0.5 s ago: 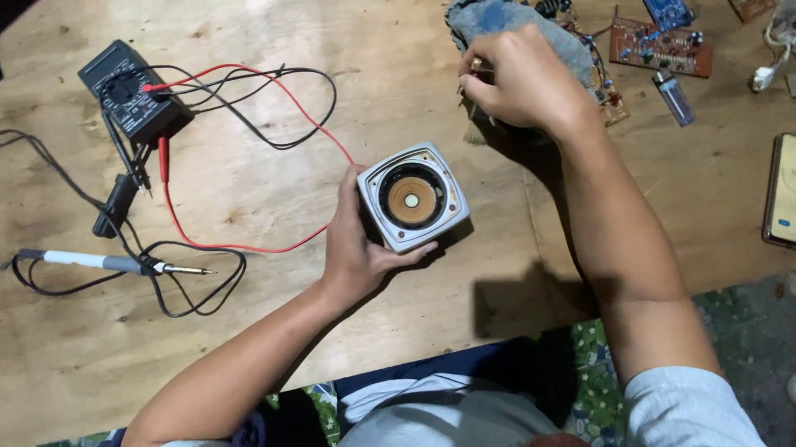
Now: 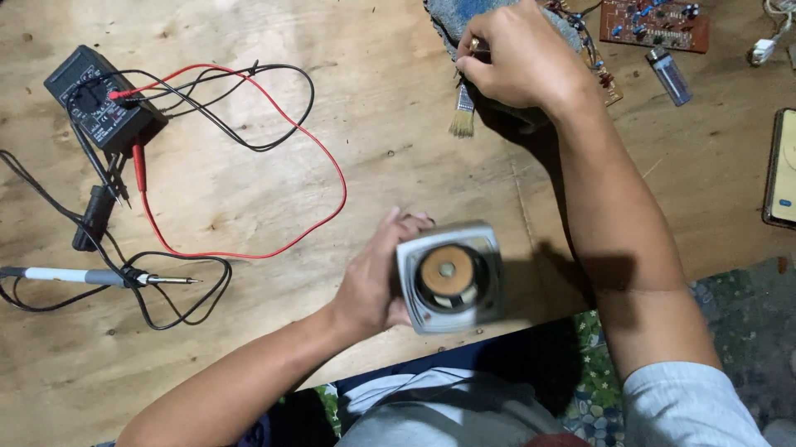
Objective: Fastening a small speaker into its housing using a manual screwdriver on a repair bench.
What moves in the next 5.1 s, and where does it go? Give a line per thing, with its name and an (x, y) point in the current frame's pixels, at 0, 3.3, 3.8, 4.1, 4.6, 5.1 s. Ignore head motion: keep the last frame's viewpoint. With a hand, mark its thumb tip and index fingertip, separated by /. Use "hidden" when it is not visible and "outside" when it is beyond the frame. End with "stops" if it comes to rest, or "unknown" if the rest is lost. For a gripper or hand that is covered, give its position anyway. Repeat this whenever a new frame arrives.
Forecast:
small silver speaker housing: (449, 277) (448, 291) (460, 288) (446, 294) (455, 286) (402, 205)
left hand: (422, 326)/(414, 232) (442, 350)/(418, 243) (445, 333)/(428, 242) (444, 350)/(416, 243) (444, 344)/(427, 238) (427, 260)/(354, 171)

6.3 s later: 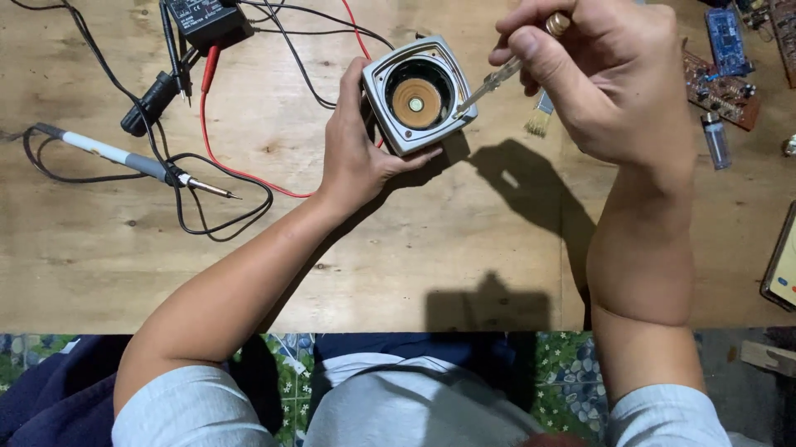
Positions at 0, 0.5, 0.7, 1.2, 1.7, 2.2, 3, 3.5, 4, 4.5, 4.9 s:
clear-handled screwdriver: (512, 66) (513, 59) (517, 56) (514, 55) (515, 59) (511, 65) (510, 74) (507, 93) (520, 85) stops
right hand: (518, 29)/(502, 27) (533, 12)/(520, 23) (535, 10)/(524, 24) (520, 4)/(523, 33) (509, 8)/(531, 23) (492, 32)/(534, 22) (501, 59)/(508, 48) (507, 83)/(506, 79) (505, 80)/(534, 57) (494, 68)/(534, 61) (502, 82)/(534, 67)

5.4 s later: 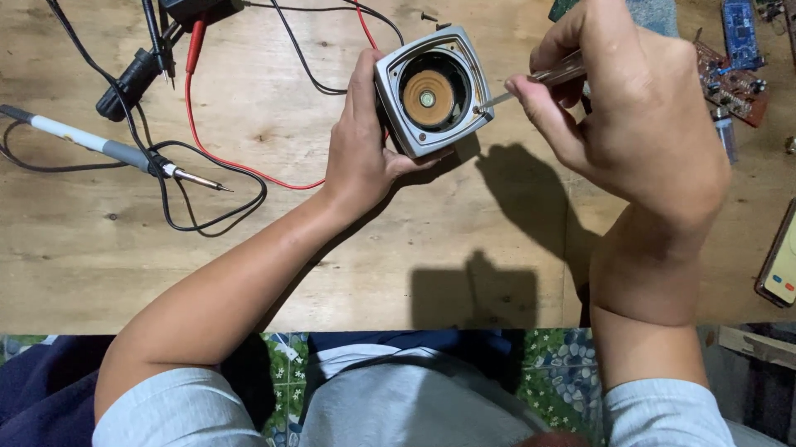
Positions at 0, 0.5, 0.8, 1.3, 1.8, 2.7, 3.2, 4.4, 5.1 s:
clear-handled screwdriver: (542, 81) (550, 69) (544, 79) (547, 66) (525, 23) (540, 45) (531, 36) (540, 33) (543, 43)
small dark screw: (478, 109) (477, 103) (476, 106) (478, 103) (482, 101) (507, 104) (500, 104) (501, 100) (496, 96)
right hand: (517, 70)/(556, 59) (529, 54)/(568, 40) (534, 70)/(558, 59) (508, 64)/(560, 28) (493, 22)/outside outside outside (531, 30)/outside (532, 25)/outside

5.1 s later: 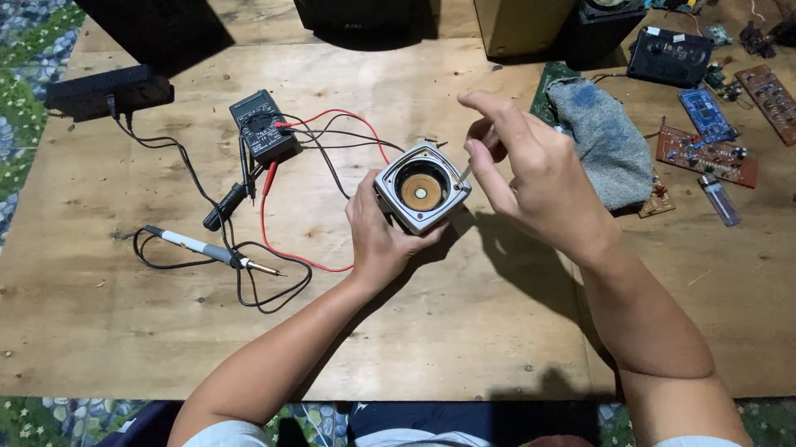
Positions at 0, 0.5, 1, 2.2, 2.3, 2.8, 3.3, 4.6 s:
clear-handled screwdriver: (480, 151) (489, 153) (490, 155) (493, 169) stops
right hand: (472, 142)/(463, 99) (474, 147)/(488, 120) (473, 150)/(494, 128) (485, 177)/(488, 164) (483, 176)/(492, 161) (477, 174)/(498, 160) (478, 177)/(501, 156) (489, 175)/(496, 166)

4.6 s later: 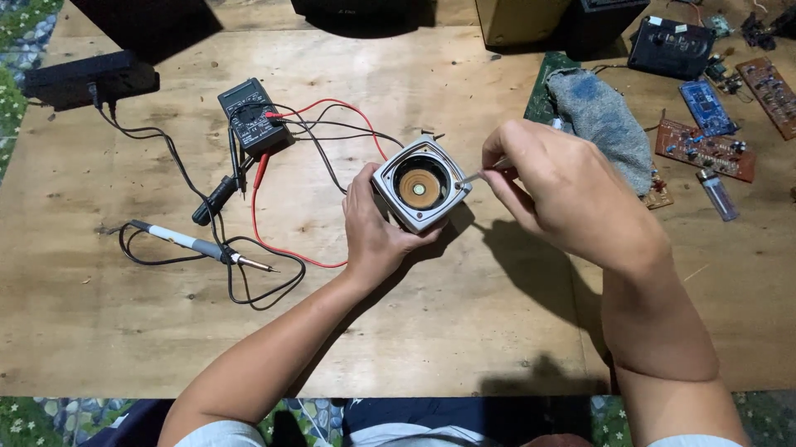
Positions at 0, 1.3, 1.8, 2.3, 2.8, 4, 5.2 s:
right hand: (488, 171)/(496, 161) (473, 180)/(497, 151) (483, 180)/(501, 155) (484, 180)/(501, 153) (485, 181)/(501, 152) (484, 171)/(506, 149) (486, 171)/(504, 153)

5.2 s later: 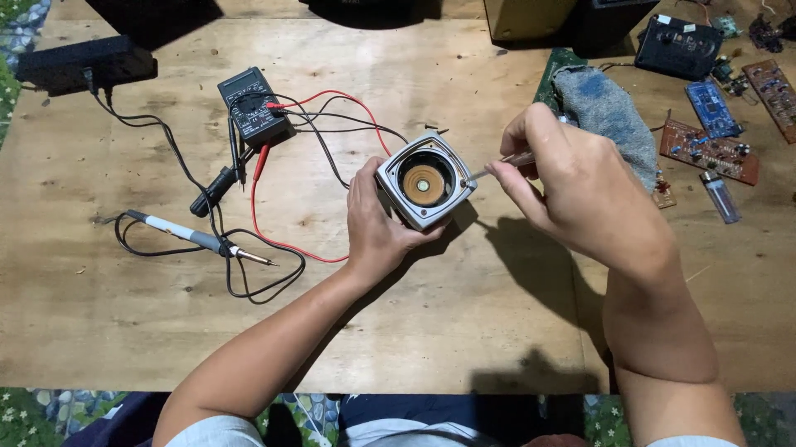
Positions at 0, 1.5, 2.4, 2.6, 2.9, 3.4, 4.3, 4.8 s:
small dark screw: (464, 183) (462, 181) (464, 182) (462, 180) (464, 185) (461, 181) (459, 182) (471, 156)
right hand: (493, 167)/(513, 149) (488, 165)/(515, 147) (502, 172)/(511, 158) (488, 174)/(510, 152) (501, 173)/(502, 165) (513, 154)/(488, 151) (469, 182)/(472, 180) (463, 182)/(473, 181)

